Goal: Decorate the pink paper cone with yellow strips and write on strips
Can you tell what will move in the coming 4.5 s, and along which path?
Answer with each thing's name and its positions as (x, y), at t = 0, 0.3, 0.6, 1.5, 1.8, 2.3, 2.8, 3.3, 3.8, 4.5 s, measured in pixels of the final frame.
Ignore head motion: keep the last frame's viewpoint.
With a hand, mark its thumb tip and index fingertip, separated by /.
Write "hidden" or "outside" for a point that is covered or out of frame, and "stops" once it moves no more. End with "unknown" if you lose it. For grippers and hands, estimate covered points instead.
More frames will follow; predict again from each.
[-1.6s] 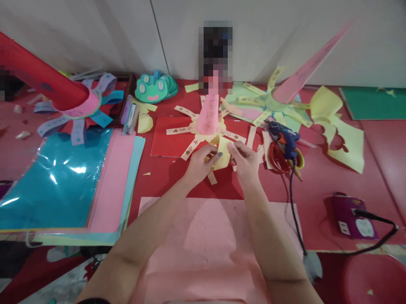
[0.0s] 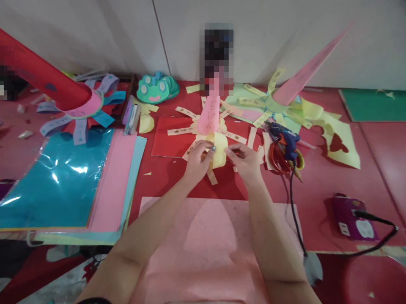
left hand: (214, 147)/(214, 153) (217, 148)/(215, 154) (212, 145)/(212, 155) (213, 147)/(213, 152) (215, 148)/(214, 154) (214, 147)/(213, 153) (216, 149)/(213, 156) (221, 153)/(212, 160) (219, 149)/(210, 160) (221, 152)/(211, 160)
right hand: (226, 149)/(226, 150) (225, 149)/(225, 150) (226, 149)/(227, 151) (224, 149)/(225, 153) (220, 151)/(221, 156) (220, 151)/(224, 158) (224, 148)/(226, 158) (225, 147)/(225, 155) stops

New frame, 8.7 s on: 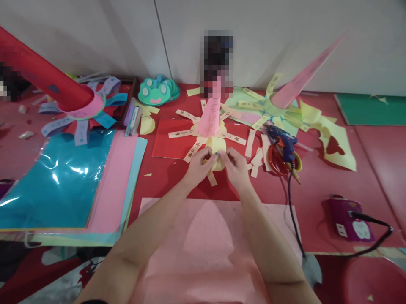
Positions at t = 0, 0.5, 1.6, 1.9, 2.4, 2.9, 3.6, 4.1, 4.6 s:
right hand: (220, 152)/(225, 163) (223, 151)/(231, 163) (225, 149)/(227, 161) (223, 151)/(230, 163) (226, 148)/(230, 161) (220, 151)/(223, 160) (219, 152)/(221, 157) stops

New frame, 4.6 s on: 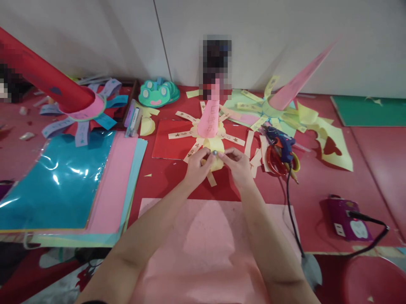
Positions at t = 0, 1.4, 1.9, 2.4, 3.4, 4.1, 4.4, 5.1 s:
yellow paper ring: (214, 153) (244, 140) (248, 138) (290, 135) (226, 146) (225, 147) (238, 149) (238, 154)
pink paper cone with yellow strips: (209, 120) (211, 113) (171, 91) (184, 104) (211, 133) stops
left hand: (215, 152)/(207, 162) (220, 129)/(198, 106) (194, 99)/(172, 90) unknown
right hand: (219, 153)/(221, 156) (262, 138)/(259, 133) (265, 138)/(262, 133) (309, 142)/(301, 143) (228, 152)/(233, 156) (231, 149)/(231, 155) (257, 147)/(251, 156) (257, 145)/(252, 151)

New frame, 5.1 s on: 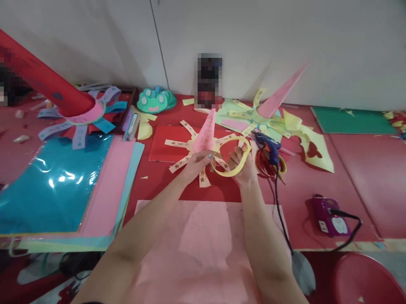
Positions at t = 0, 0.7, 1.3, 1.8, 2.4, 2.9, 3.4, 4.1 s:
yellow paper ring: (230, 156) (223, 156) (220, 156) (215, 159) (220, 158) (239, 140) (218, 148) (217, 147)
left hand: (212, 154)/(218, 160) (209, 150)/(205, 158) (197, 143)/(194, 151) (194, 140)/(194, 147) (190, 136)/(197, 143) (201, 143)/(203, 150) (214, 152)/(209, 156) (212, 151)/(209, 151)
right hand: (246, 148)/(242, 153) (239, 145)/(235, 153) (241, 151)/(235, 153) (236, 159)/(233, 166) (243, 160)/(238, 169) (241, 144)/(239, 148) (215, 153)/(219, 160) (220, 150)/(219, 152)

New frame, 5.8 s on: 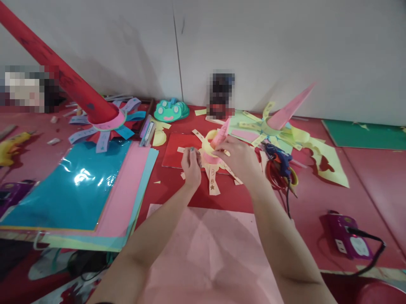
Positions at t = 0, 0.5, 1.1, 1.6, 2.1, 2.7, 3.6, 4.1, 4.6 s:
yellow paper ring: (214, 146) (214, 155) stops
left hand: (194, 148)/(197, 157) (195, 148)/(199, 153) (199, 156)/(204, 153) (207, 165)/(209, 163) (208, 165)/(209, 163) (201, 160)/(206, 150) (203, 164)/(202, 147) (212, 167)/(204, 148) (213, 167)/(203, 148)
right hand: (214, 151)/(215, 155) (238, 154)/(232, 156) (226, 163)/(224, 158) (226, 164)/(224, 163) (225, 164)/(225, 163) (228, 164)/(226, 157) (231, 165)/(230, 155) (295, 162)/(295, 164) (282, 162)/(284, 166)

